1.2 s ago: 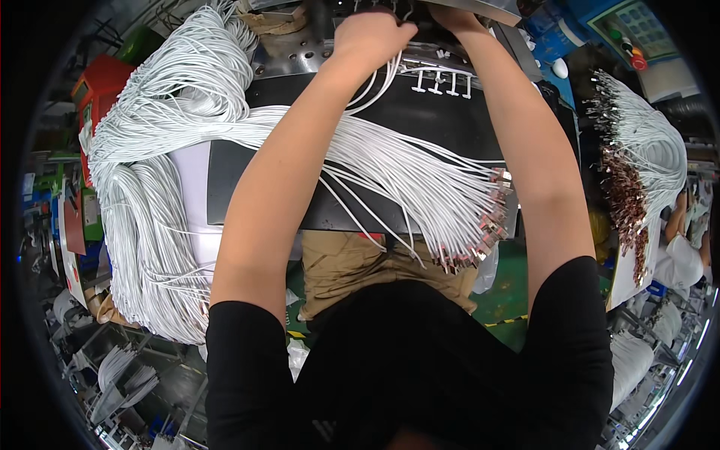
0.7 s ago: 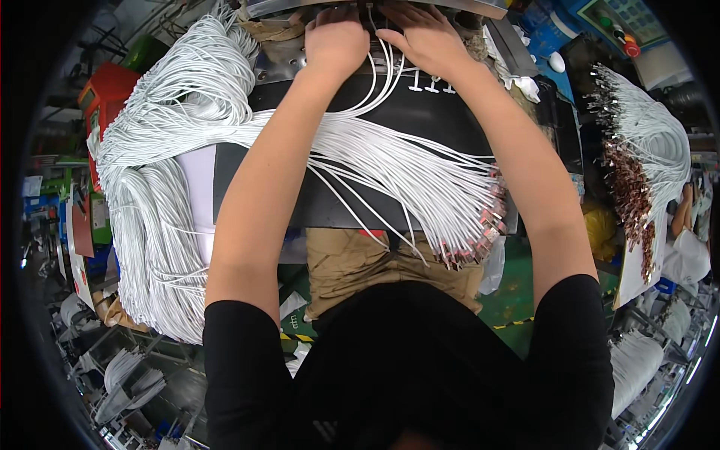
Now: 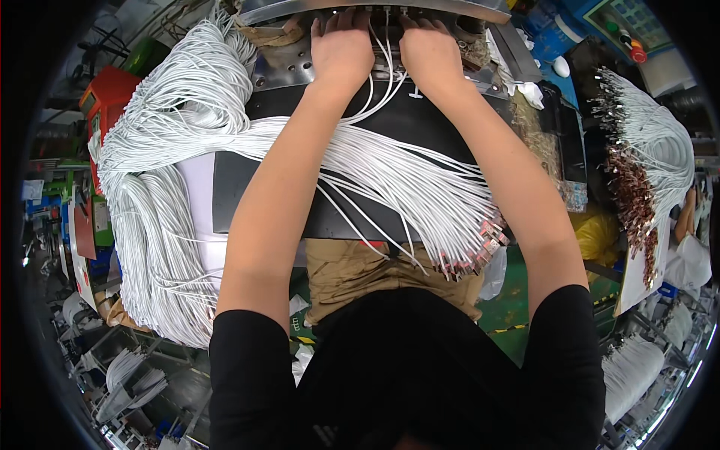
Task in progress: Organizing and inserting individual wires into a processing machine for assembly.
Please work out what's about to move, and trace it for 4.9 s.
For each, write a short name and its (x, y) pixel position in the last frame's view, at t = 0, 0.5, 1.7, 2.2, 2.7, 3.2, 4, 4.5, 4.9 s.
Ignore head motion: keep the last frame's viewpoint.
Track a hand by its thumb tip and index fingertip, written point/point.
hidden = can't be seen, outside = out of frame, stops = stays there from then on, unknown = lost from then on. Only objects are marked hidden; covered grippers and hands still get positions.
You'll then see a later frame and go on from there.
three white cables with connectors: (385, 77) (383, 78) (402, 86) stops
white plastic sprue pieces: (415, 92) (415, 92) (415, 92) (415, 92) (415, 92) (529, 271) hidden hidden hidden
small bunch of white USB cables: hidden hidden hidden hidden hidden hidden (446, 116) (389, 90) (417, 95)
left hand: (373, 25)/outside (361, 39)/(358, 9) (281, 264)/(295, 269) (302, 256)/(324, 265) (466, 229)/(475, 178) (338, 117)/(332, 99) (392, 125)/(372, 100) (301, 110)/(301, 103) (328, 117)/(321, 103)
right hand: (409, 37)/(403, 20) (407, 39)/(405, 19) (486, 285)/(500, 264) (499, 290)/(516, 265) (480, 148)/(471, 127) (519, 262)/(515, 269) (546, 188)/(557, 165) (427, 101)/(422, 66) (488, 121)/(487, 106)

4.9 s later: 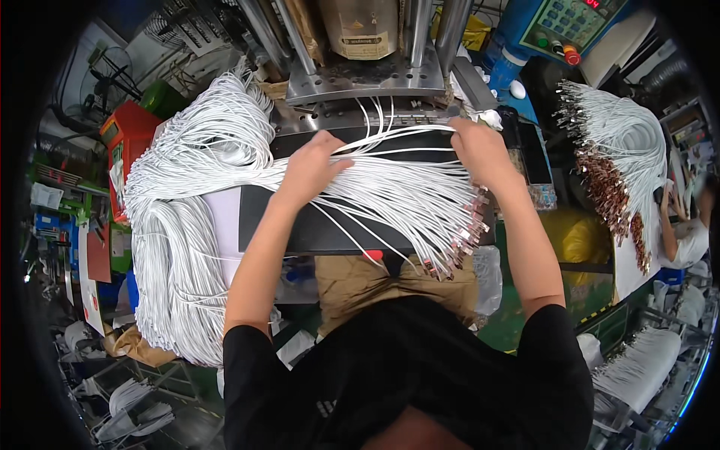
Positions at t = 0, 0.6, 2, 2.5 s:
small bunch of white USB cables: (399, 133) (389, 152) (409, 156) (416, 156)
left hand: (340, 152)/(334, 143) (384, 150)/(373, 151) (427, 136)/(425, 142) (438, 134)/(438, 140)
right hand: (450, 144)/(449, 134) (428, 158)/(425, 144) (441, 135)/(435, 130) (441, 125)/(436, 117)

